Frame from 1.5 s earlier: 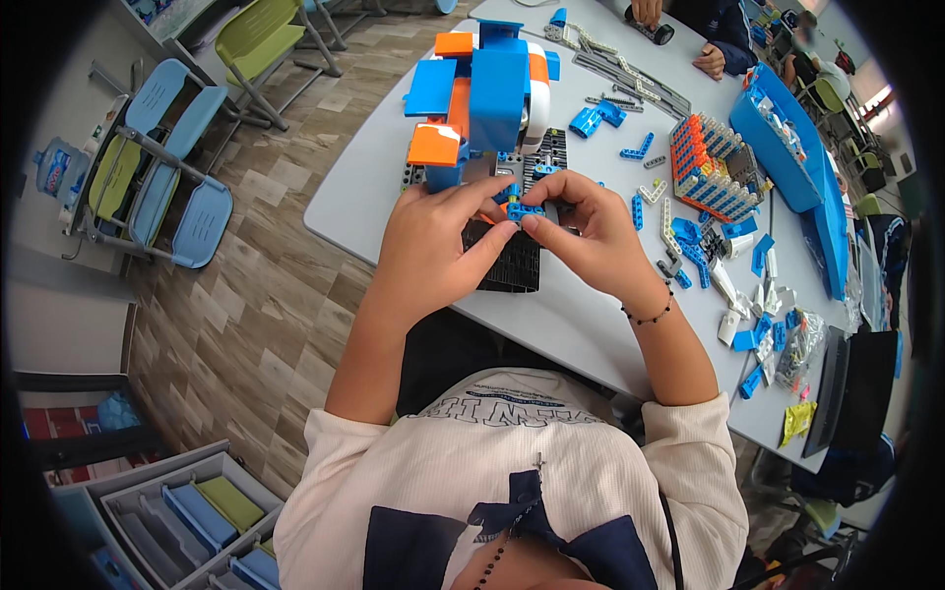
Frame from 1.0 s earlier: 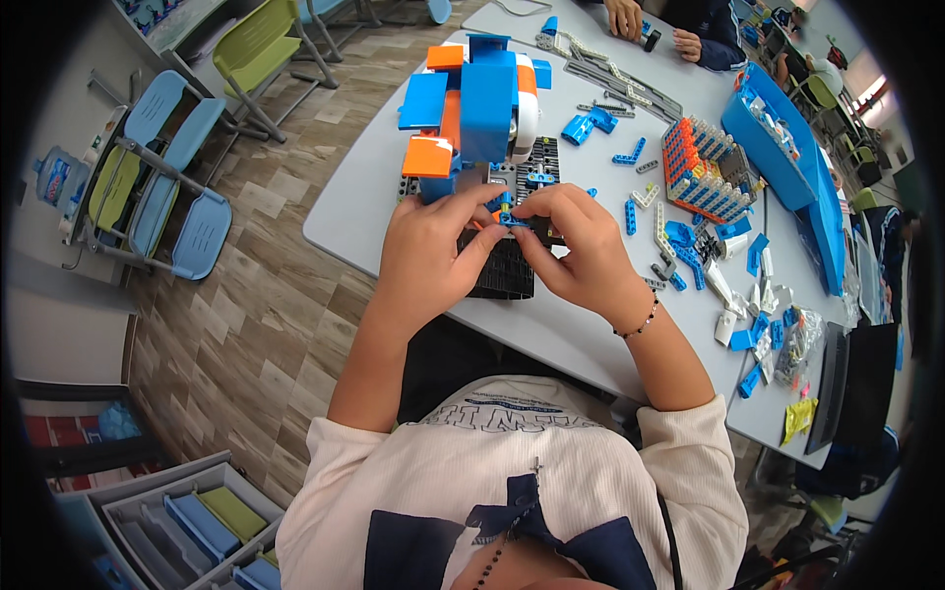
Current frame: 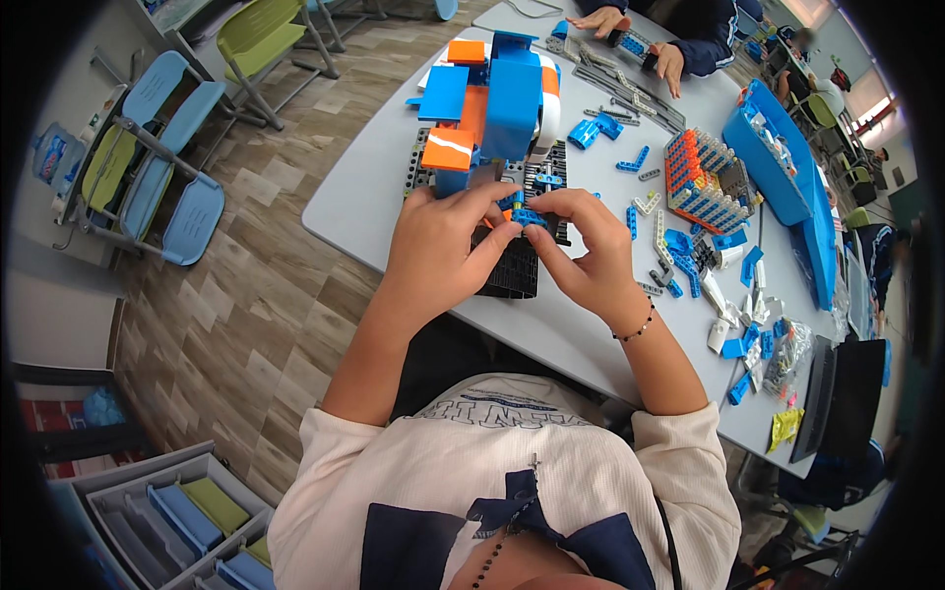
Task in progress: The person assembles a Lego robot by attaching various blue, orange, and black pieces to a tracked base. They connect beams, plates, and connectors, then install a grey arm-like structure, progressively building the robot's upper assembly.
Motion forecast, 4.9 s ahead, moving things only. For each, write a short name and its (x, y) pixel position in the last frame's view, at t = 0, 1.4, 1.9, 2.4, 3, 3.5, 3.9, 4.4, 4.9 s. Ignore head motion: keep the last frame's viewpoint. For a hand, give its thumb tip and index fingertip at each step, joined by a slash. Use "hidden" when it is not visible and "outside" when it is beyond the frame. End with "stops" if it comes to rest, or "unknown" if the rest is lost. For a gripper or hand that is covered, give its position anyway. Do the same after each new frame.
blue and grey Lego connector assembly: (533, 220) (527, 227) (525, 226) (542, 224) (552, 228) (520, 219) (527, 218) (526, 211) (536, 208)
left hand: (512, 228)/(513, 192) (515, 244)/(516, 195) (509, 241)/(514, 194) (509, 242)/(515, 190) (499, 236)/(503, 188) (496, 230)/(508, 188) (501, 222)/(507, 192) (497, 218)/(503, 196) (490, 231)/(500, 198)
right hand: (531, 230)/(538, 206) (539, 242)/(543, 228) (536, 242)/(539, 227) (533, 242)/(537, 220) (555, 228)/(542, 203) (513, 233)/(520, 194) (519, 233)/(526, 196) (521, 225)/(527, 195) (550, 206)/(544, 191)

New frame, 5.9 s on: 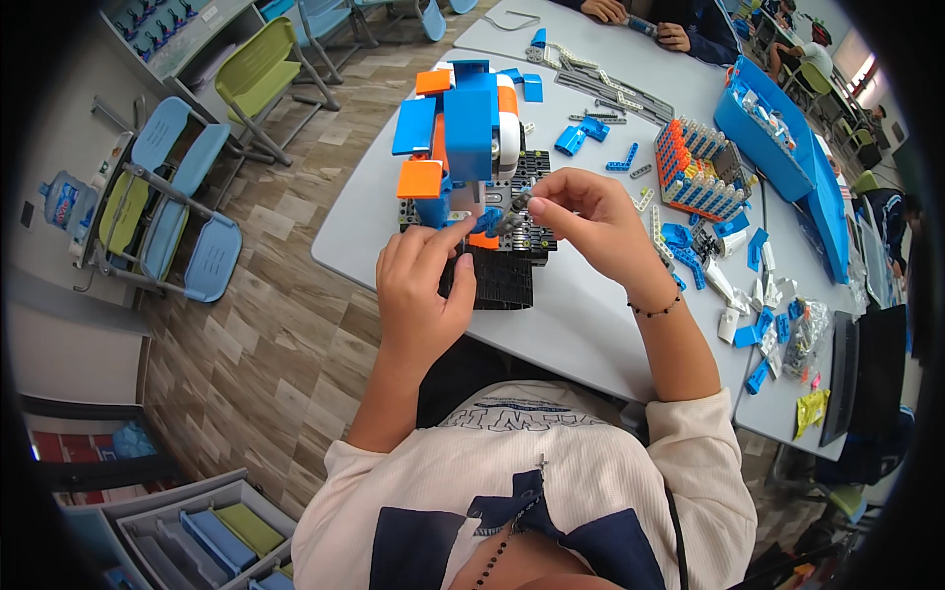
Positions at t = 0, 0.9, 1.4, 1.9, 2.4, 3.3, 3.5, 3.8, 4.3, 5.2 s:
blue and grey Lego connector assembly: (514, 214) (515, 221) (518, 216) (520, 218) (510, 219) (474, 215) (483, 213) (496, 213) stops
blue Lego beam with yellow-green pins: (478, 221) (464, 210) (463, 210) (463, 209) (461, 211) hidden hidden hidden hidden (459, 219)
left hand: (463, 260)/(471, 224) (470, 255)/(485, 211) (468, 258)/(475, 217) (470, 258)/(476, 216) (472, 258)/(476, 217) (474, 261)/(463, 234) (475, 260)/(467, 220) (482, 260)/(478, 209) (472, 257)/(465, 213) (462, 266)/(458, 229)
right hand: (529, 208)/(531, 205) (504, 256)/(507, 213) (516, 248)/(517, 197) (530, 253)/(529, 201) (576, 278)/(572, 244) (574, 295)/(568, 274) stops

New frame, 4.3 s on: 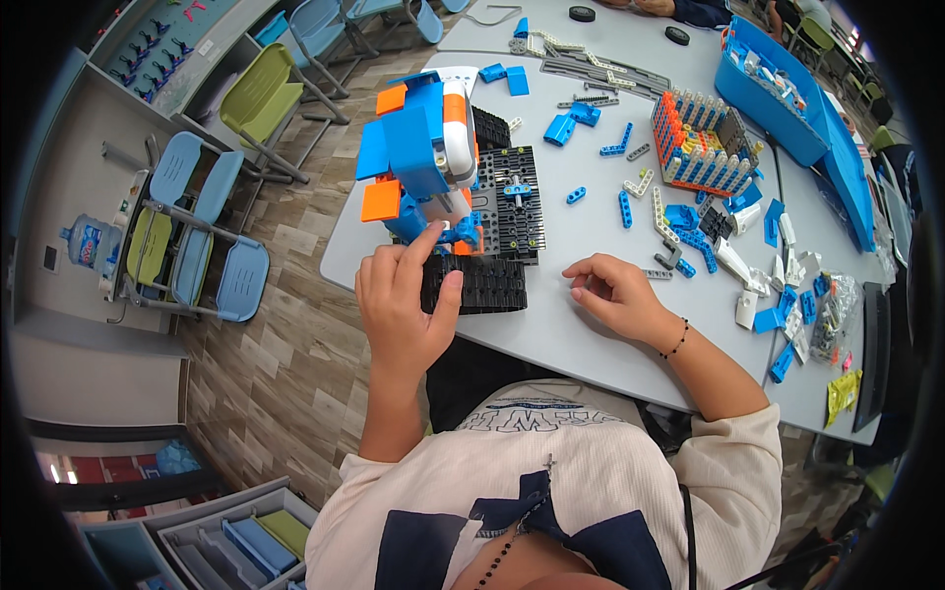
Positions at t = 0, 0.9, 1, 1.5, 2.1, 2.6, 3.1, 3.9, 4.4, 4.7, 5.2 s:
blue and orange tracked Lego robot: (444, 184) (444, 188) (444, 186) (453, 186) (472, 189) (472, 187) (466, 189) stops
blue and grey Lego connector assembly: (462, 230) (448, 237) (448, 237) (448, 237) (448, 237) (469, 232) (467, 233) (479, 233) (491, 234) (494, 241) (499, 242)
blue Lego beam with yellow-green pins: hidden (440, 236) (440, 236) (451, 231) (479, 237) (476, 238) (473, 240) (471, 248) stops
left hand: (457, 272)/(444, 229) (449, 281)/(440, 246) (434, 281)/(426, 252) (419, 251)/(411, 221) (460, 248)/(453, 228) (441, 234)/(447, 221) (437, 235)/(444, 228) (436, 242)/(437, 238) (439, 243)/(442, 226) (439, 249)/(443, 227) (443, 256)/(444, 225)
right hand: (578, 295)/(569, 277) (580, 295)/(573, 278) (581, 294)/(574, 278) (566, 275)/(559, 238) (484, 237)/(507, 222) (487, 227)/(513, 219) (480, 223)/(498, 227) (474, 225)/(498, 235) (477, 227)/(504, 237) (477, 239)/(500, 244) (487, 243)/(499, 243)

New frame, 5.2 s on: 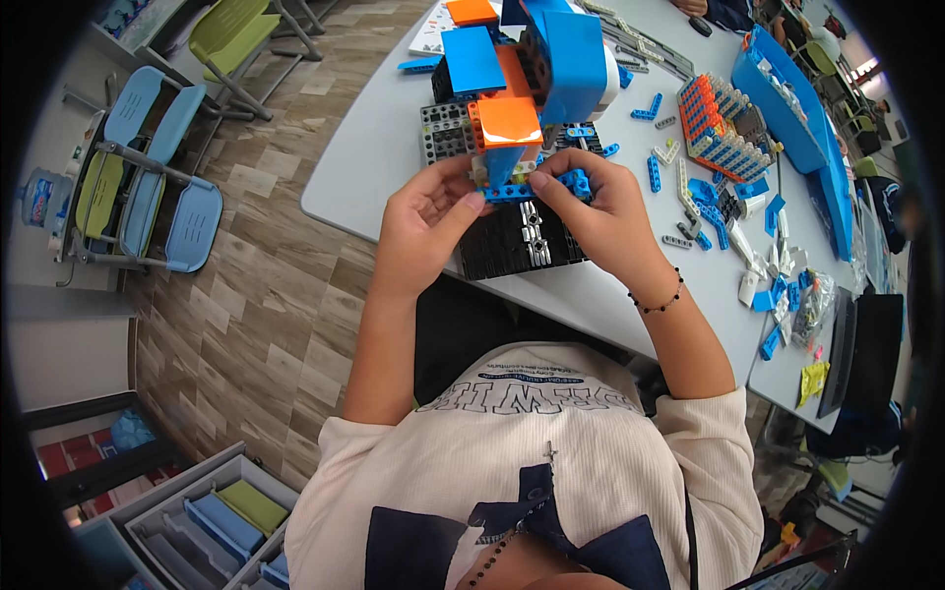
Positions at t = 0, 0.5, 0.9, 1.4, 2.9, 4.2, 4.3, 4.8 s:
blue and grey Lego connector assembly: (576, 183) (585, 192) (590, 200) (667, 186) (591, 151) stops
blue Lego beam with yellow-green pins: (511, 192) (518, 208) (523, 219) (607, 206) hidden hidden hidden hidden
left hand: (478, 193)/(476, 157) (478, 194)/(481, 177) (483, 199)/(488, 184) (494, 207)/(494, 176) (520, 199)/(509, 173) (512, 202)/(511, 175) stops
right hand: (533, 184)/(540, 186) (543, 194)/(545, 197) (545, 206)/(547, 202) (628, 180)/(624, 183) (537, 205)/(553, 205) (534, 203)/(549, 186) (533, 204)/(552, 193) (541, 202)/(555, 208)

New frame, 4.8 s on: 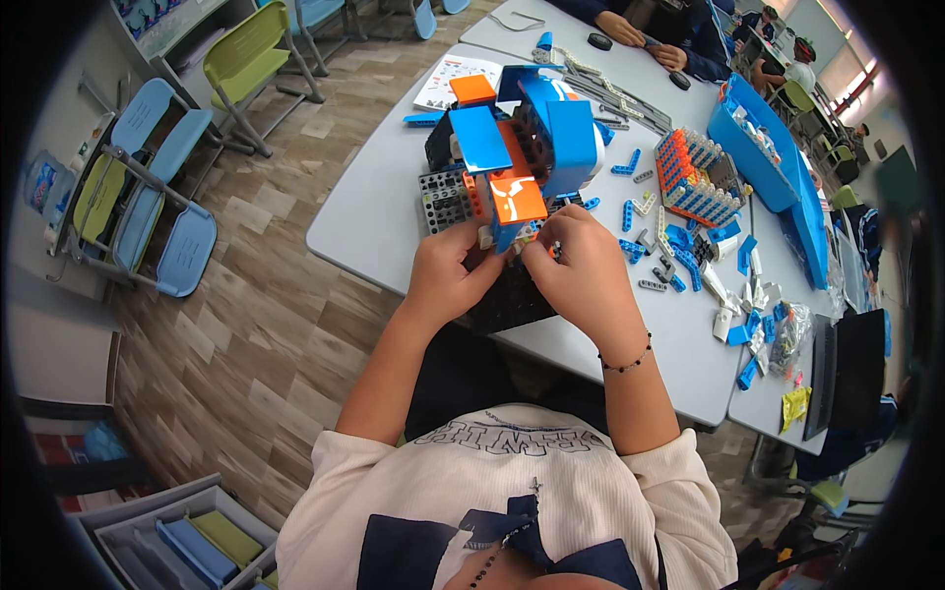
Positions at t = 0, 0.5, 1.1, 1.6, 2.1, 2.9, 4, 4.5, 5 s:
blue and grey Lego connector assembly: (573, 203) (573, 203) (652, 252) (666, 248) (580, 253) (586, 236) (576, 236) (573, 230) (589, 226)
blue Lego beam with yellow-green pins: hidden (607, 250) (596, 249) (606, 233) (509, 259) (521, 255) (517, 249) stops
left hand: (502, 253)/(496, 227) (467, 252)/(460, 229) (456, 251)/(449, 230) (472, 250)/(472, 230) (473, 285)/(456, 243) (496, 270)/(482, 259) (488, 265)/(471, 235) (482, 260)/(469, 239) (481, 265)/(467, 232)
right hand: (529, 249)/(541, 256) (639, 245)/(645, 247) (617, 257)/(617, 239) (620, 243)/(612, 230) (548, 253)/(550, 244) (550, 246)/(551, 232) (547, 243)/(547, 221) (545, 245)/(547, 220) (578, 259)/(575, 233)

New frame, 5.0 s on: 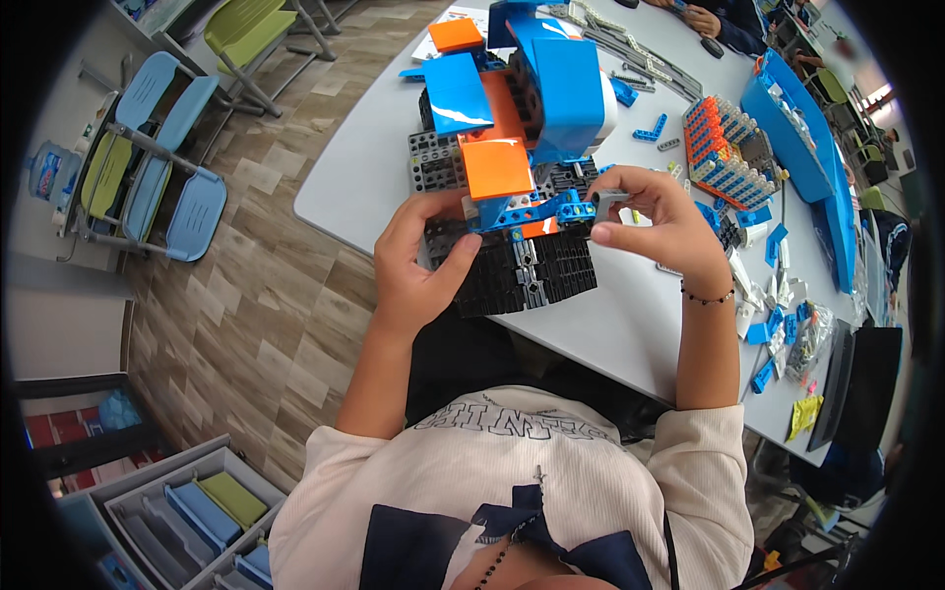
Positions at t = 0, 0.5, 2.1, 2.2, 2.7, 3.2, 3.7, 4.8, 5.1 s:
blue and grey Lego connector assembly: (589, 205) (590, 190) (570, 201) (571, 202) (573, 199) (574, 198) (581, 209) (566, 212) (590, 220)
blue Lego beam with yellow-green pins: (517, 217) (512, 213) (505, 213) (505, 213) (505, 213) (505, 213) (540, 195) stops
left hand: (474, 236)/(459, 198) (475, 239)/(460, 205) (512, 301)/(434, 207) (514, 300)/(433, 205) (509, 277)/(431, 191) (516, 298)/(448, 213) (548, 221)/(544, 185) (546, 214)/(547, 196) (542, 209)/(542, 189)
right hand: (585, 236)/(585, 204) (595, 211)/(594, 191) (587, 217)/(583, 224) (589, 214)/(584, 223) (591, 213)/(577, 192) (595, 197)/(585, 187) (601, 222)/(587, 185) (580, 229)/(584, 222) (606, 236)/(608, 227)

